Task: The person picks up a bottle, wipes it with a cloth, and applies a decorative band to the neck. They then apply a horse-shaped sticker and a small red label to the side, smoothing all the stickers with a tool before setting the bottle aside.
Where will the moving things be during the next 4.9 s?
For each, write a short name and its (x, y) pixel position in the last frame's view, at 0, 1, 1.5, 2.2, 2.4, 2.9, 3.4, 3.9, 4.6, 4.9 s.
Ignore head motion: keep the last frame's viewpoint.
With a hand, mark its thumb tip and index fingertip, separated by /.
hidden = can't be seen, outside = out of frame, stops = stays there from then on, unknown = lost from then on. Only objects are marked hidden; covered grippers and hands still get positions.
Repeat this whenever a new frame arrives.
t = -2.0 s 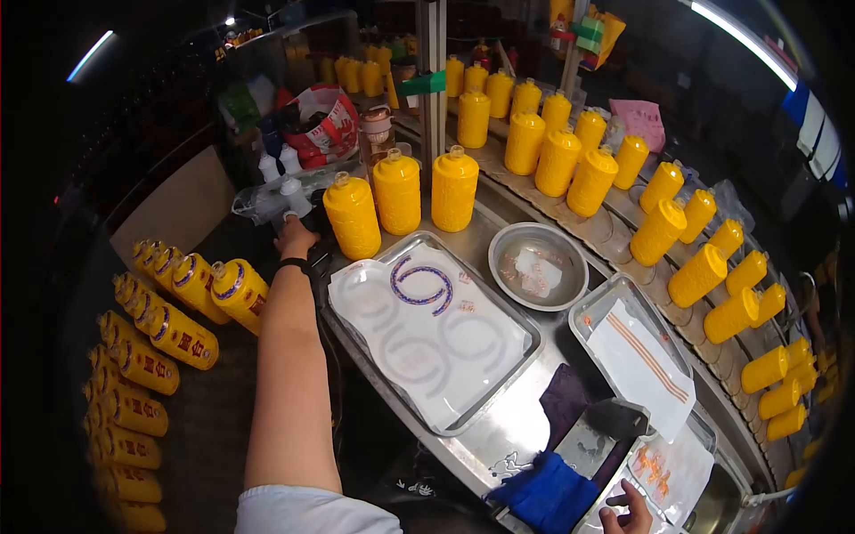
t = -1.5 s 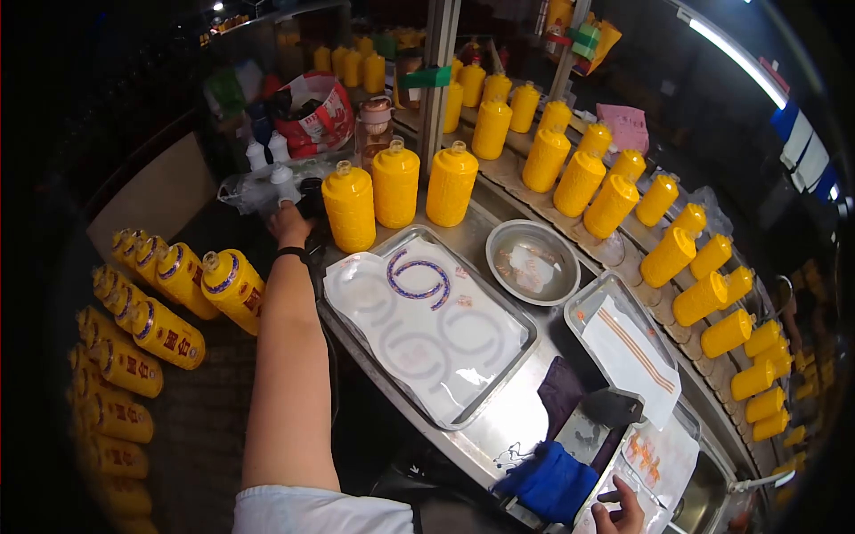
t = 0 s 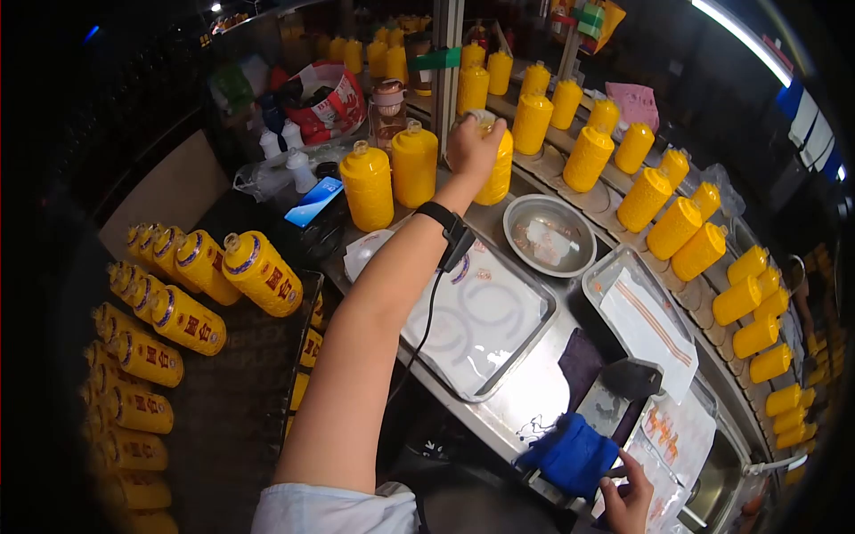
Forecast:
yellow bottle: (492, 167) (576, 395) (573, 399) (574, 403) (576, 402) (583, 406) (565, 406) stops
left hand: (502, 122)/(482, 124) (611, 401)/(612, 357) (560, 440)/(576, 369) (566, 442)/(577, 368) (562, 434)/(593, 373) (570, 441)/(607, 381) (558, 440)/(564, 383) (454, 271)/(456, 250) (448, 262)/(457, 243) (445, 256)/(457, 236)
right hand: (604, 482)/(620, 454) (573, 460)/(607, 413) (567, 460)/(621, 401) (578, 463)/(623, 410) (573, 458)/(623, 401) (603, 477)/(627, 442) (644, 529)/(647, 526) (647, 509)/(647, 508) (649, 514)/(650, 511) (638, 524)/(642, 520)

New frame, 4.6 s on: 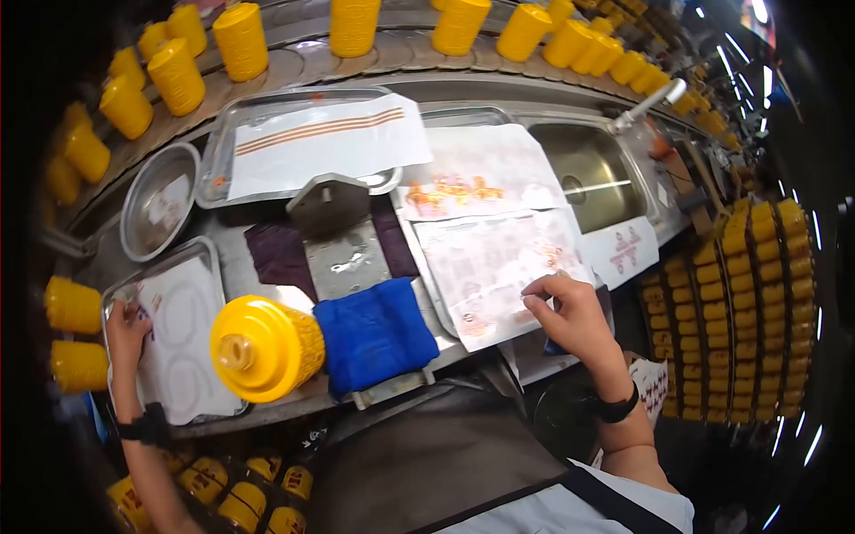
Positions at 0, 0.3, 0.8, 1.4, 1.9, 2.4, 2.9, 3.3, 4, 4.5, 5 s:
curved purple patterned band: (143, 315) (143, 315) (143, 315) hidden hidden (143, 314) (146, 319) (141, 324) (133, 331) (198, 344) (570, 336)
translucent cover sheet: (501, 274) (501, 274) (507, 273) (595, 233) (630, 353) hidden hidden hidden hidden hidden hidden
small blue scraper card: hidden hidden hidden hidden (663, 364) (660, 355) (656, 342) (650, 326) (677, 348) (671, 365) (601, 447)
left hand: (143, 325)/(132, 304) (140, 323)/(130, 298) (137, 320)/(128, 295) (135, 320)/(125, 297) (134, 318)/(125, 288) (137, 329)/(126, 314) (148, 330)/(142, 302) (141, 326)/(143, 294) (125, 308)/(121, 285) (79, 366)/(65, 287) (552, 407)/(589, 259)
right hand: (535, 299)/(534, 292) (537, 316)/(538, 306) (484, 344)/(486, 327) (636, 279)/(635, 282) (688, 334)/(687, 338) (665, 285)/(667, 276) (665, 243)/(666, 225) (682, 272)/(685, 258) (713, 305)/(716, 294) (695, 335)/(698, 326) (586, 410)/(543, 390)

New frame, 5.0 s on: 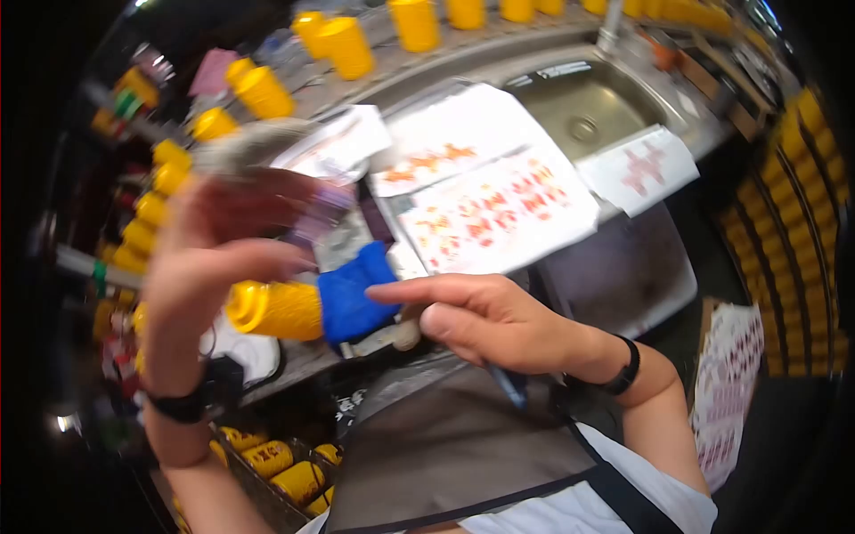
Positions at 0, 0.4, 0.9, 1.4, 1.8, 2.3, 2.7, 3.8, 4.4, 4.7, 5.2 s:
curved purple patterned band: (321, 214) (342, 288) (276, 313) (252, 285) (246, 296) (245, 299) (245, 296) (247, 299) stops
small blue scraper card: (508, 384) (424, 336) (311, 354) hidden hidden hidden hidden hidden hidden hidden hidden
left hand: (269, 258)/(283, 152) (317, 347)/(303, 247) (257, 373)/(244, 338) (232, 336)/(211, 311) (227, 324)/(201, 304) (236, 326)/(209, 297) (230, 327)/(207, 296) (238, 326)/(214, 293) (224, 321)/(215, 290) (223, 319)/(216, 291) (220, 307)/(219, 287)
right hand: (431, 313)/(393, 292) (365, 275)/(349, 272) (279, 319)/(279, 296) (264, 298)/(247, 251) (253, 289)/(241, 242) (251, 309)/(235, 243) stops

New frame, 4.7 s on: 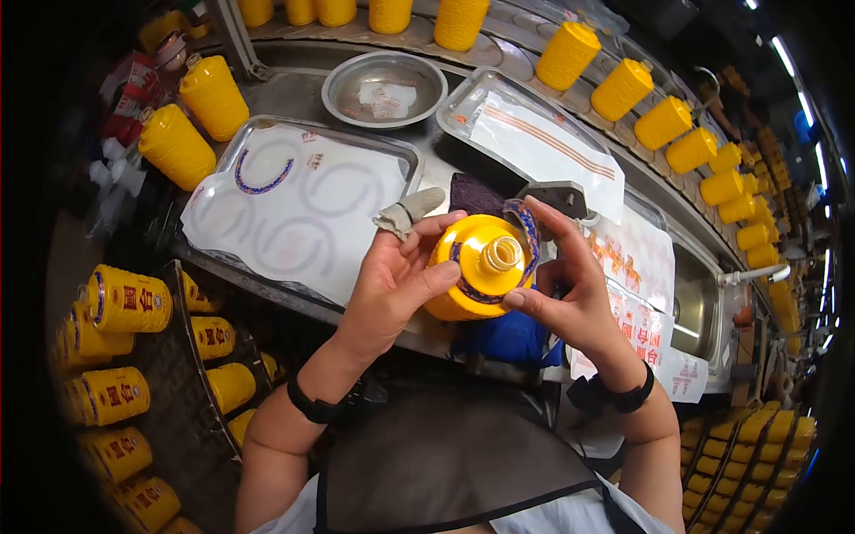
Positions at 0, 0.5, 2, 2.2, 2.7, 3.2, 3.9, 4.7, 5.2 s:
left hand: (454, 268)/(441, 204) (449, 242)/(441, 197) (460, 288)/(434, 207) (466, 298)/(431, 209) (447, 292)/(435, 239) (465, 351)/(447, 304) (511, 313)/(487, 226) (482, 314)/(487, 225) (483, 336)/(487, 233)
right hand: (506, 305)/(530, 205) (504, 303)/(530, 201) (503, 301)/(531, 201) (504, 301)/(532, 201) (502, 301)/(531, 201) (508, 304)/(534, 205) (535, 272)/(544, 201) (515, 300)/(533, 208) (530, 284)/(540, 216)

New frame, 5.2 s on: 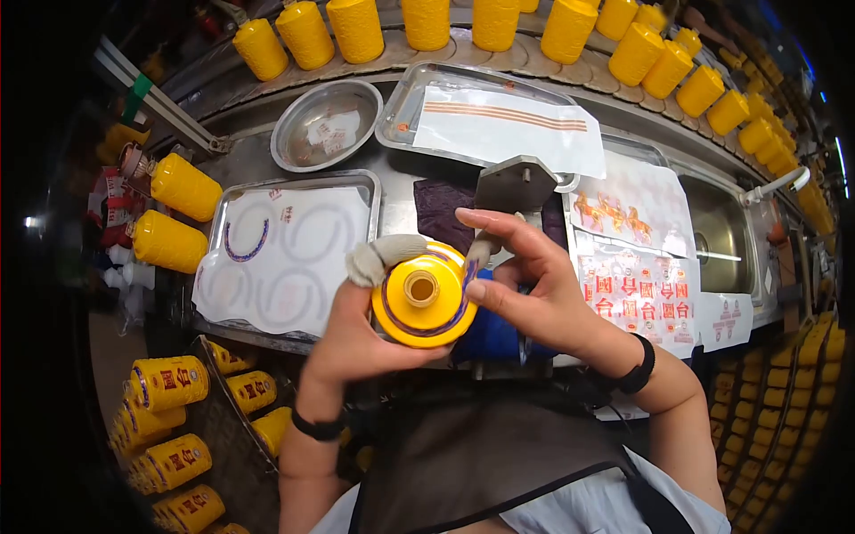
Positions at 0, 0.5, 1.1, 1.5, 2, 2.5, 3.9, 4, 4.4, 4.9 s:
yellow bottle: (425, 294) (424, 299) (433, 296) (434, 295) (435, 296) (436, 294) (432, 296) (430, 297) (427, 305) (418, 313)
curved purple patterned band: (462, 306) (462, 297) (465, 299) (463, 294) (461, 305) (465, 296) (461, 293) (460, 288) (460, 317) (421, 341)
left hand: (441, 356)/(419, 252) (416, 346)/(401, 255) (452, 350)/(416, 248) (444, 333)/(414, 247) unknown
right hand: (473, 294)/(466, 218) (457, 325)/(459, 260) (468, 318)/(471, 269) (470, 310)/(471, 267) (468, 293)/(470, 266) (470, 318)/(475, 266) (492, 363)/(475, 327) (489, 359)/(473, 321) (482, 314)/(464, 273) (489, 371)/(442, 360)

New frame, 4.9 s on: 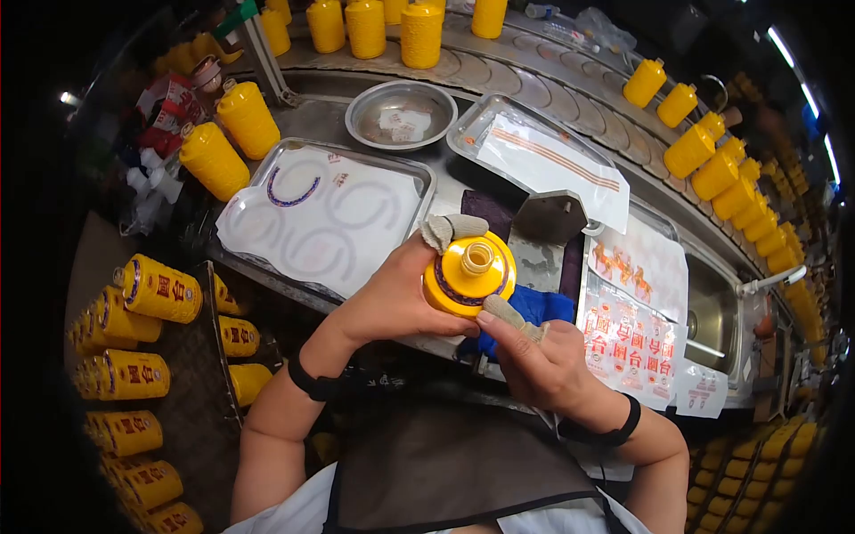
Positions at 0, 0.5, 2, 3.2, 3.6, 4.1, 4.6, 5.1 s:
yellow bottle: (470, 274) (466, 269) (463, 264) (479, 263) (476, 270) (469, 266) (546, 294) (557, 279)
curved purple patterned band: (465, 299) (440, 260) (447, 267) (478, 290) (468, 292) (464, 288) (562, 222) (572, 218)
left hand: (478, 323)/(479, 232) (483, 307)/(443, 225) (474, 316)/(461, 220) (500, 311)/(459, 239) (489, 315)/(454, 239) (479, 329)/(472, 254) (575, 295)/(537, 238) (578, 279)/(553, 228)
right hand: (510, 347)/(485, 314) (464, 345)/(428, 297) (493, 333)/(445, 306) (471, 340)/(445, 302) (502, 339)/(516, 283) (537, 322)/(540, 285) (535, 368)/(585, 296) (549, 348)/(588, 285)

